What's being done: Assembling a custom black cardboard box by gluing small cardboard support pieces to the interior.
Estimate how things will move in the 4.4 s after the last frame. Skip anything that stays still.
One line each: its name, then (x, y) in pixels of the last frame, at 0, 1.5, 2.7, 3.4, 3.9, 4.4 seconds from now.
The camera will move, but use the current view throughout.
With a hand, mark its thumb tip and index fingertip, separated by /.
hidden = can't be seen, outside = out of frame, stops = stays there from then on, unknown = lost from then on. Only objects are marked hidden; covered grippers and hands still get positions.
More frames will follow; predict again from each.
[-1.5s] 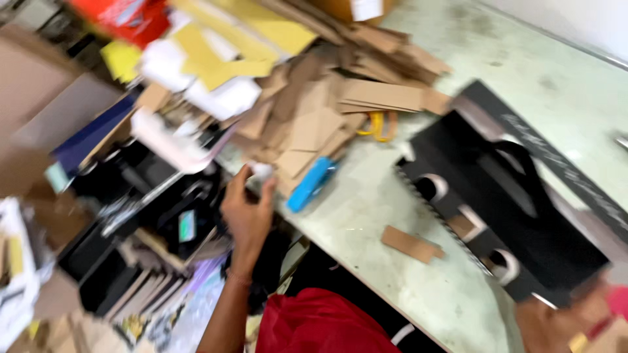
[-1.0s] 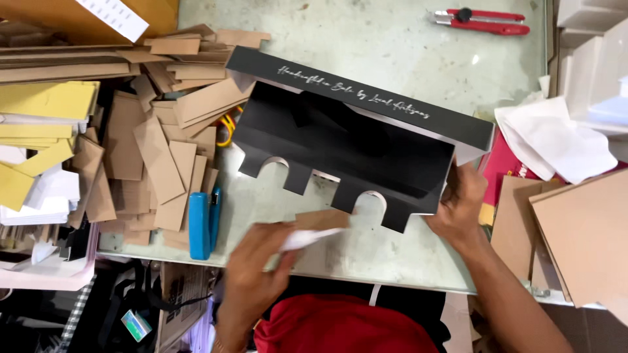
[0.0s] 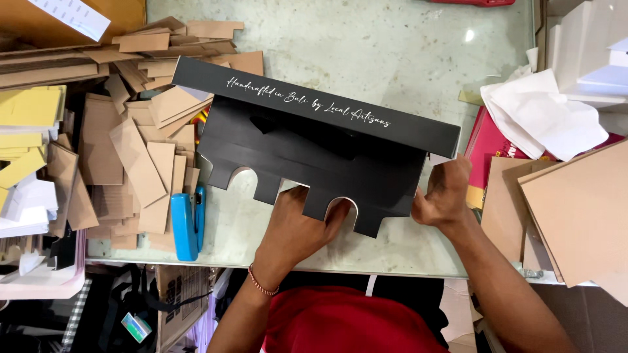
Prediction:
black cardboard box with handle: (319, 149) (320, 142) (337, 138) (333, 137) (334, 135) (328, 134)
small brown cardboard strip: (308, 214) (308, 214) (308, 214) (308, 214) (308, 214) (321, 210)
left hand: (344, 198)/(331, 208) (319, 203)/(312, 202) (228, 221)/(223, 196) (231, 216)/(227, 200) (247, 221)/(209, 198) (303, 231)/(303, 209)
right hand: (411, 184)/(424, 159) (412, 181)/(424, 164) (414, 166)/(420, 153) (411, 167)/(415, 152) (412, 166)/(415, 156) (419, 173)/(433, 169)

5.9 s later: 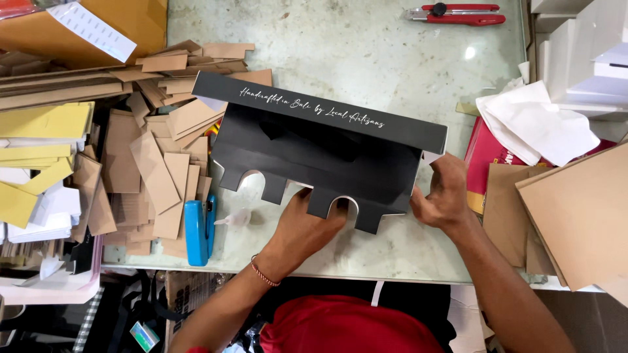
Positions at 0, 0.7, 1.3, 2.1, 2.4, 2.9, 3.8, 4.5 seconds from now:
left hand: (331, 189)/(333, 208) (331, 190)/(337, 216) (334, 194)/(334, 219) (341, 198)/(337, 222) (345, 201)/(339, 223) (349, 198)/(340, 218) (336, 205)/(335, 213) (350, 210)/(356, 211)

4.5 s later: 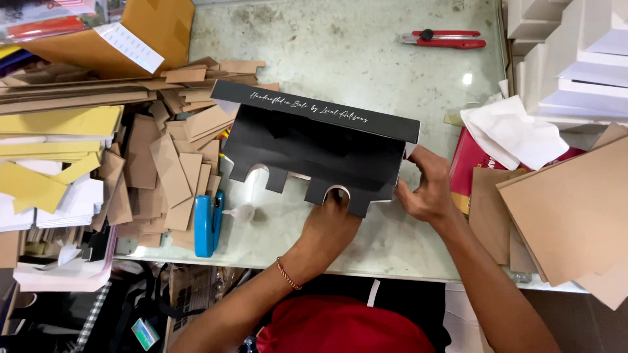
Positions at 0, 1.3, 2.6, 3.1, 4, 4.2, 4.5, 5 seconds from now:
black cardboard box with handle: (314, 147) (340, 137) (363, 138) (359, 140) (367, 141) (364, 137) (365, 138) (362, 143)
small brown cardboard strip: hidden hidden hidden hidden (205, 118) (241, 166) (273, 208) (273, 208)
small brown cardboard strip: hidden hidden hidden hidden (214, 118) (235, 152) (270, 188) (270, 188)
left hand: (345, 207)/(351, 208) (347, 207)/(349, 192) (180, 98)/(185, 102) (176, 103)/(181, 103) (169, 127)/(180, 126) (194, 167)/(205, 164) (159, 133)/(166, 135) (203, 164)/(207, 165)
right hand: (388, 173)/(393, 159) (403, 175)/(413, 168) (390, 183)/(418, 151) (425, 174)/(429, 153) (421, 167)/(426, 153) (418, 170)/(421, 150) (420, 167)/(421, 153) (414, 166)/(422, 157)

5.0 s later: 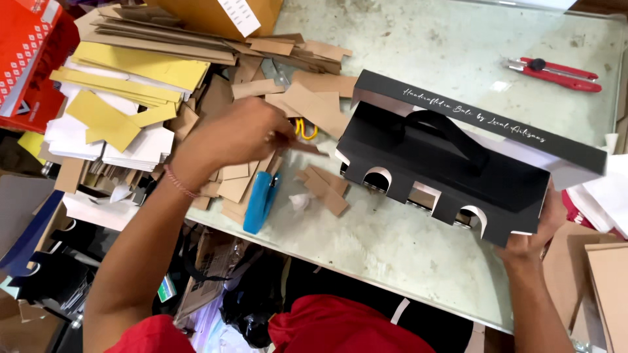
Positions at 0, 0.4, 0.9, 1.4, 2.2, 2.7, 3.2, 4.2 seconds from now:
black cardboard box with handle: (453, 162) (457, 163) (453, 164) (439, 168) (439, 167) (426, 168) (418, 167) (430, 164)
small white glue bottle: (300, 202) (300, 202) (300, 205) (377, 228) hidden hidden hidden hidden
small brown cardboard strip: (306, 148) (318, 190) stops
left hand: (288, 144)/(291, 145) (270, 191)/(273, 152) (320, 208)/(324, 204) (408, 235)/(406, 223) (427, 222)/(414, 231) (430, 217)/(413, 222) (426, 215)/(410, 216) (384, 224)/(395, 204)
right hand: (513, 201)/(518, 193) (518, 205)/(517, 201) (517, 203)/(513, 193) (504, 215)/(504, 194) (504, 215)/(508, 208) (485, 217)/(499, 202) (483, 221)/(497, 205) (496, 212)/(506, 209)

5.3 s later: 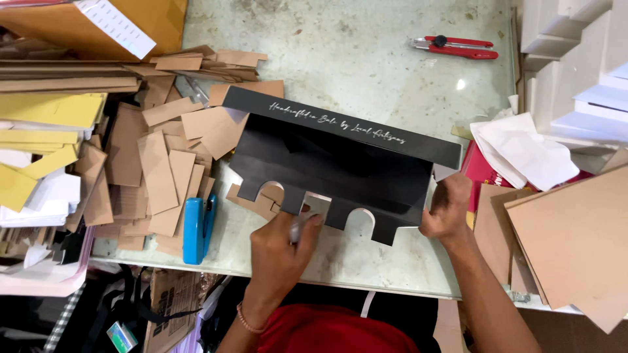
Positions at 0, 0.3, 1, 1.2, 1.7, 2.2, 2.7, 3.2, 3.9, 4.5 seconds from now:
small white glue bottle: (296, 229) (241, 237) (219, 246) stops
small brown cardboard strip: (255, 203) (255, 203) (255, 203) (255, 203) (258, 201) (308, 229) hidden hidden hidden hidden
left hand: (312, 220)/(305, 219) (235, 245)/(236, 226) (220, 248)/(210, 230) (224, 249)/(192, 229) (233, 290)/(218, 281) (287, 251)/(296, 239) (346, 226)/(356, 222) (344, 215)/(351, 222) (337, 212)/(343, 231) (373, 223)/(358, 201)
right hand: (418, 193)/(423, 182) (423, 190)/(426, 172) (447, 222)/(451, 214) (351, 250)/(355, 250) (264, 218)/(260, 209) (315, 243)/(312, 239) (423, 224)/(433, 208) (407, 197)/(410, 176) (407, 197)/(414, 181) (404, 197)/(412, 182)

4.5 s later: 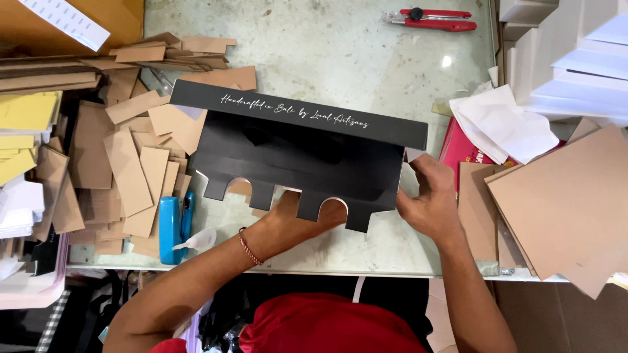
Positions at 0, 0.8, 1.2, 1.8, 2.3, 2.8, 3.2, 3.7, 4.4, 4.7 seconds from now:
black cardboard box with handle: (298, 154) (299, 152) (300, 152) (299, 153) (302, 151) (300, 148) (307, 146) (315, 141) (313, 135) (304, 143)
left hand: (353, 206)/(338, 185) (345, 214)/(345, 206) (345, 222)/(334, 190) (344, 217)/(341, 209) (348, 215)/(352, 210) (338, 220)/(347, 198) (340, 215)/(344, 201) (337, 212)/(344, 198) (350, 214)/(354, 203) (334, 225)/(339, 194)
right hand: (383, 177)/(390, 161) (382, 176)/(390, 164) (382, 177)/(393, 169) (378, 176)/(388, 168) (385, 179)/(395, 175) (390, 175)/(400, 183) (386, 176)/(398, 179) (387, 181)/(387, 152) (364, 254)/(362, 262) (336, 250)/(339, 261)

